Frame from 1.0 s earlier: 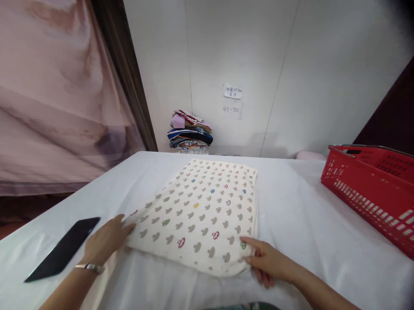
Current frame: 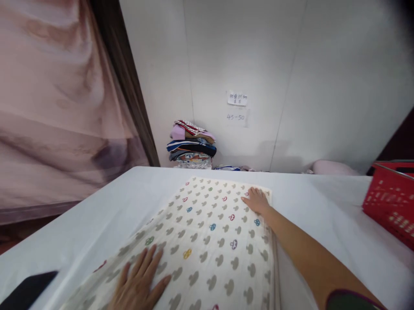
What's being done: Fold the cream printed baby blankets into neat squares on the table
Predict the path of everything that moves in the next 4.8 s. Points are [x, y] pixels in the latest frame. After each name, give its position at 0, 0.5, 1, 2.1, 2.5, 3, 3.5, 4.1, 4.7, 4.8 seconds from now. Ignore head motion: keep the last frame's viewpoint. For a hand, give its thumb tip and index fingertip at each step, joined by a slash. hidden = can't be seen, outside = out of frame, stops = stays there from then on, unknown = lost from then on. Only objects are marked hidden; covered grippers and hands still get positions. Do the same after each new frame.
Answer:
cream mushroom-print baby blanket: [206, 245] [209, 249] [211, 256] [205, 252] [206, 255] [205, 267] [204, 274] [203, 273] [204, 270] [205, 268]
left hand: [164, 280]/[162, 249] [166, 281]/[164, 252] [124, 285]/[124, 268] [162, 223]/[159, 209] [145, 219]/[147, 213] outside outside outside outside outside
right hand: [243, 196]/[249, 189] [245, 195]/[249, 189] [228, 282]/[223, 255] outside outside outside outside outside/[214, 302] outside outside

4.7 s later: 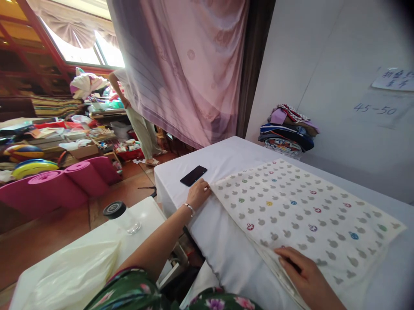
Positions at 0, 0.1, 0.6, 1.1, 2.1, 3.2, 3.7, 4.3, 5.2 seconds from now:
cream mushroom-print baby blanket: [292, 212] [292, 211] [291, 211] [291, 210] [292, 208] [290, 206] [292, 208] [283, 206] [270, 203]
right hand: [281, 259]/[274, 253] [277, 262]/[271, 255] [278, 280]/[268, 257] [297, 263]/[286, 254] [321, 307]/[307, 297] outside/[310, 295] [342, 309]/[326, 289] [381, 241]/[383, 242] [388, 210]/[388, 217]

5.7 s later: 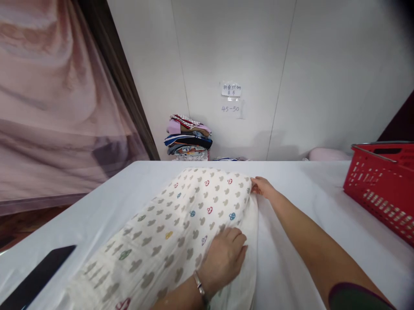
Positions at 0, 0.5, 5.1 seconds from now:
cream mushroom-print baby blanket: [188, 228] [190, 220] [231, 149]
left hand: [243, 247]/[246, 244] [209, 294]/[208, 283] [154, 143]/[162, 143]
right hand: [250, 179]/[251, 179] [260, 174]/[260, 173] [313, 140]/[303, 139]

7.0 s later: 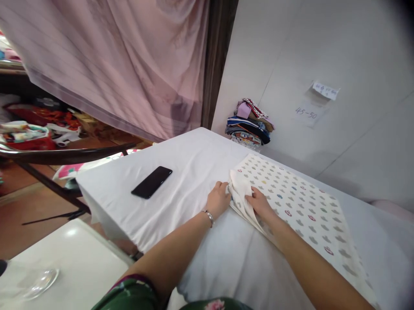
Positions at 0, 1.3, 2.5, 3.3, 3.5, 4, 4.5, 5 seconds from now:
cream mushroom-print baby blanket: [291, 205] [289, 206] [285, 199] [287, 202] [284, 201] [288, 201] [283, 200] [287, 203]
right hand: [246, 196]/[245, 189] [234, 199]/[233, 201] [379, 309]/[367, 302] [339, 291]/[326, 276] outside/[349, 290] outside [346, 235]/[347, 239] [348, 230]/[348, 237]

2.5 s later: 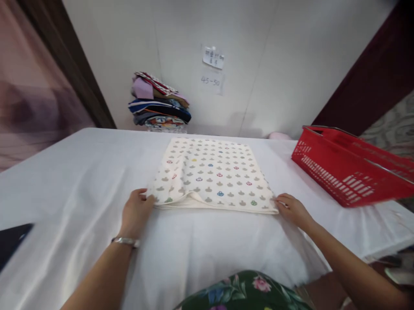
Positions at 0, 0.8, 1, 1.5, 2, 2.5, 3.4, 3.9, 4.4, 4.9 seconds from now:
cream mushroom-print baby blanket: [211, 170] [213, 171] [211, 172] [214, 170] [212, 170] [217, 171] [216, 172] [215, 173] [216, 177] [220, 179]
left hand: [153, 196]/[147, 191] [152, 198]/[147, 192] [150, 198]/[146, 192] [153, 197]/[146, 190] [152, 195]/[145, 191] [149, 197]/[145, 192] [147, 200]/[145, 193] [147, 203]/[147, 193] stops
right hand: [276, 203]/[272, 203] [258, 210]/[252, 205] [273, 208]/[264, 203] [280, 210]/[274, 206] [256, 170]/[258, 171] [257, 165]/[259, 169] [251, 153]/[253, 155] unknown

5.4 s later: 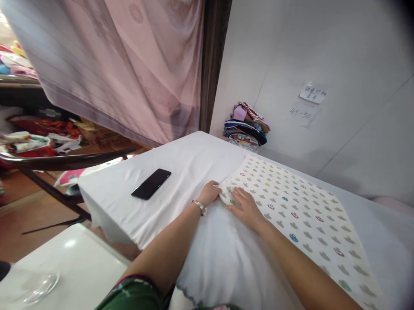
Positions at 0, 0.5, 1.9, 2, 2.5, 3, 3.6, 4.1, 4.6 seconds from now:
cream mushroom-print baby blanket: [290, 210] [289, 209] [288, 207] [288, 207] [288, 207] [288, 207] [288, 205] [278, 200] [277, 202]
left hand: [221, 191]/[219, 186] [219, 185]/[218, 186] [229, 190]/[226, 190] [230, 188]/[227, 192] [231, 191]/[226, 195] [226, 190]/[225, 194] [228, 189]/[225, 194] [226, 192]/[223, 195] [225, 193]/[223, 196]
right hand: [229, 206]/[230, 194] [234, 193]/[231, 193] [233, 194]/[231, 192] [233, 194]/[230, 193] [231, 193]/[230, 197] [246, 185]/[248, 190] [229, 194]/[227, 194] [239, 176]/[234, 176] [242, 174]/[237, 175]

